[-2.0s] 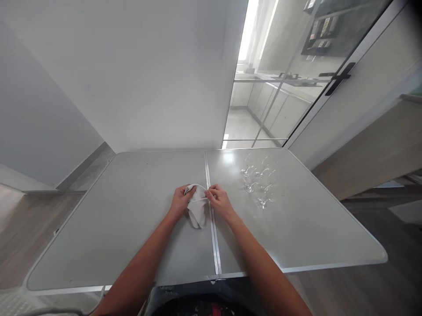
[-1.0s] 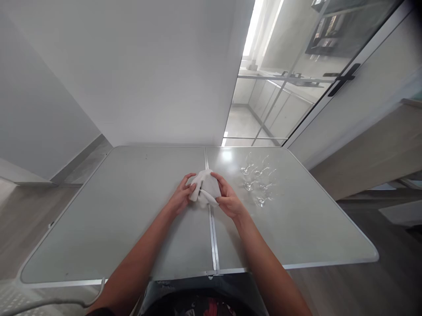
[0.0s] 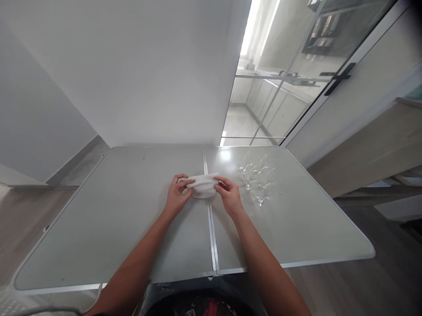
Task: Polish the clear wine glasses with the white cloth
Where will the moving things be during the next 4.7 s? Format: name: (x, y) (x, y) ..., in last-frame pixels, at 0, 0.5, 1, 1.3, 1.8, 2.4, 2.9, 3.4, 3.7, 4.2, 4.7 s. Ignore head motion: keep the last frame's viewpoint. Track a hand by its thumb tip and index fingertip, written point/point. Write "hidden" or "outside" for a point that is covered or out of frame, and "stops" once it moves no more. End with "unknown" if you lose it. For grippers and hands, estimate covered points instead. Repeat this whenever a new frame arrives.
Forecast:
white cloth: (203, 185) (204, 192) (204, 193) (243, 227) (268, 230) (254, 228) (175, 196) (176, 196) (232, 225) (264, 208) (260, 210)
clear wine glass: (248, 180) (248, 180) (248, 180) (248, 180) (250, 178) (210, 175) (133, 174) (133, 175) (137, 172) stops
clear wine glass: (262, 194) (262, 194) (262, 194) (262, 194) (269, 191) (253, 203) (164, 168) (161, 170) (158, 169) stops
clear wine glass: (243, 166) (243, 166) (243, 166) (243, 166) (243, 166) (243, 166) (243, 166) (243, 166) (243, 166) (246, 161) (224, 164)
left hand: (196, 188)/(196, 181) (200, 191)/(200, 190) (201, 192)/(199, 186) (206, 194)/(204, 188) (260, 191)/(246, 168) (216, 181)/(205, 170) (142, 176)/(132, 170) (142, 178)/(121, 170) (190, 181)/(184, 173) (257, 168)/(244, 150) (234, 171)/(220, 156)
right hand: (215, 185)/(215, 179) (211, 191)/(212, 189) (217, 194)/(211, 189) (258, 214)/(258, 219) (258, 199)/(264, 195) (246, 199)/(246, 202) (160, 176)/(162, 175) (165, 178)/(167, 174) (219, 196)/(220, 198) (261, 183)/(267, 182) (258, 183)/(258, 185)

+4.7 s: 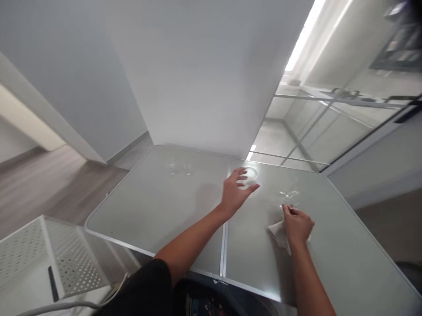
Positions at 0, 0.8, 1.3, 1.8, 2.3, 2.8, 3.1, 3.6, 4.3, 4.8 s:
white cloth: (280, 234) (192, 206) (275, 224) (264, 205) (208, 194) (236, 189) (243, 204) (243, 209) (241, 195) (234, 194)
clear wine glass: (247, 176) (162, 176) (167, 178) stops
clear wine glass: (289, 203) (185, 179) stops
clear wine glass: (289, 193) (289, 193) (288, 190) (275, 179) (203, 174) (200, 175) (200, 175) (199, 177) (212, 181) (224, 195)
left hand: (257, 185)/(246, 168) (170, 177)/(161, 169) (193, 199)/(188, 207) (227, 214)/(220, 216) (225, 223)/(221, 224) (225, 218)/(219, 220) (227, 212)/(218, 215) (210, 188)/(201, 179) (215, 184)/(211, 176) (224, 202)/(223, 190)
right hand: (281, 204)/(281, 206) (182, 187)/(184, 188) (275, 197)/(287, 198) (265, 181)/(263, 185) (198, 181)/(200, 185) (239, 183)/(240, 180) (249, 201)/(255, 201) (252, 206)/(259, 206) (252, 190)/(248, 188) (239, 198)/(241, 197)

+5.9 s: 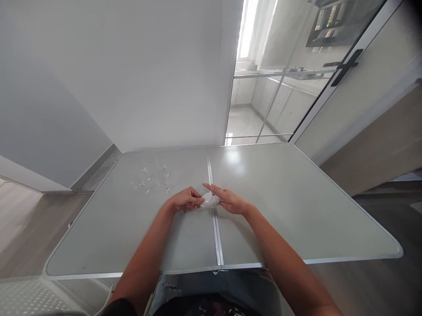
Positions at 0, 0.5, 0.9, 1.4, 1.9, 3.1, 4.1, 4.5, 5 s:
white cloth: (211, 200) (217, 186) (212, 197) (224, 179) (217, 179) (217, 172) (208, 180) (208, 184) (206, 197)
clear wine glass: (205, 201) (209, 188) (207, 199) (205, 184) (207, 181) (206, 181) (204, 183) (204, 183) (199, 182)
left hand: (207, 200)/(203, 207) (209, 194)/(207, 184) (207, 196)/(199, 206) (207, 190)/(203, 180) (208, 184)/(210, 193) (207, 185)/(205, 195) (203, 187)/(205, 194) (204, 187)/(204, 195) (197, 182)/(198, 174)
right hand: (219, 201)/(206, 183) (226, 190)/(218, 169) (221, 197)/(208, 181) (233, 182)/(230, 168) (223, 177)/(217, 175) (218, 181)/(212, 177) (209, 186)/(210, 191) (206, 192)/(207, 192) (205, 193)/(203, 196)

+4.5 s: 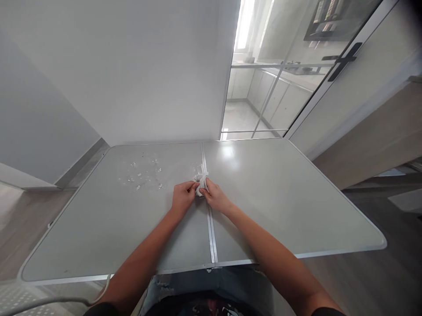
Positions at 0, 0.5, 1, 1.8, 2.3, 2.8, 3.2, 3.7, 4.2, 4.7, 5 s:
white cloth: (202, 181) (200, 194) (201, 194) (203, 188) (204, 189) (205, 188) (221, 177) (204, 188) stops
clear wine glass: (198, 179) (192, 178) (192, 179) (193, 179) (194, 179) (195, 181) (191, 178) (188, 185) (186, 185) (184, 184) (182, 183)
left hand: (198, 184)/(198, 192) (190, 178)/(191, 170) (194, 180)/(189, 168) (196, 182)/(192, 169) (196, 182)/(192, 170) (200, 183)/(196, 174) (194, 180)/(188, 172) (199, 181)/(196, 178) (198, 181)/(195, 181) (198, 180)/(195, 180) (194, 179)/(192, 178)
right hand: (200, 189)/(201, 189) (198, 191)/(197, 193) (198, 189)/(196, 191) (201, 189)/(202, 191) (200, 189)/(202, 191) (204, 188)/(200, 183) (221, 173)/(221, 167) (207, 186)/(202, 175) (204, 190)/(199, 179) (204, 190)/(198, 176) (203, 192)/(196, 180)

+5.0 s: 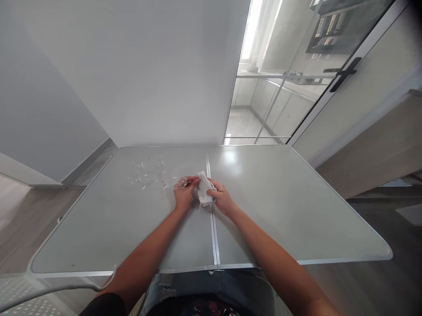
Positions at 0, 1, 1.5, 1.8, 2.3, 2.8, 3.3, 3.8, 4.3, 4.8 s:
white cloth: (205, 190) (205, 191) (213, 197) (210, 200) (241, 188) (240, 187) (222, 186) (219, 185) (219, 178) (208, 189)
clear wine glass: (162, 180) (162, 180) (162, 180) (162, 180) (162, 180) (161, 178) (199, 181) (204, 186) (205, 185) (205, 191)
clear wine glass: (187, 184) (188, 185) (196, 184) (204, 189) (244, 172) (243, 168) (238, 170) stops
left hand: (199, 181)/(196, 180) (200, 181)/(198, 181) (201, 181)/(201, 178) (214, 190)/(214, 183) (174, 179)/(175, 172) (172, 174)/(153, 166) (204, 187)/(197, 171) (206, 192)/(205, 179) (207, 192)/(204, 176) (202, 199)/(206, 182)
right hand: (207, 194)/(201, 182) (206, 194)/(200, 184) (207, 188)/(208, 189) (212, 189)/(208, 190) (239, 177)/(242, 177) (237, 175)/(242, 175) (225, 178)/(224, 177) (223, 179)/(223, 177) (222, 175)/(223, 179) (209, 192)/(205, 180)

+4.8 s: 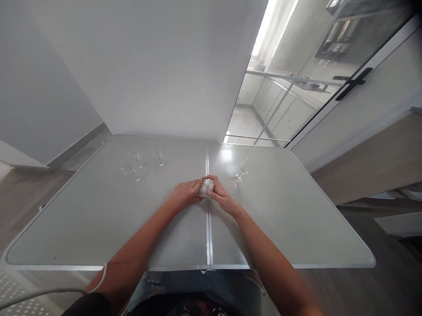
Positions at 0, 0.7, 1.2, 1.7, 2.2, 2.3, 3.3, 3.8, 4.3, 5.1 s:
white cloth: (207, 187) (206, 190) (209, 190) (212, 191) (215, 193) (214, 194) (217, 183) (219, 177) (201, 176) (223, 190)
clear wine glass: (203, 188) (201, 191) (202, 192) (205, 191) (204, 202) (204, 203) (208, 186) (206, 182) (203, 188) (212, 188)
left hand: (199, 196)/(205, 180) (204, 200)/(208, 190) (211, 199)/(210, 190) (208, 197)/(210, 187) (215, 196)/(213, 201) (213, 193)/(213, 203) (212, 192)/(207, 177) (208, 184)/(207, 176) (206, 187)/(205, 194) (206, 190)/(206, 189)

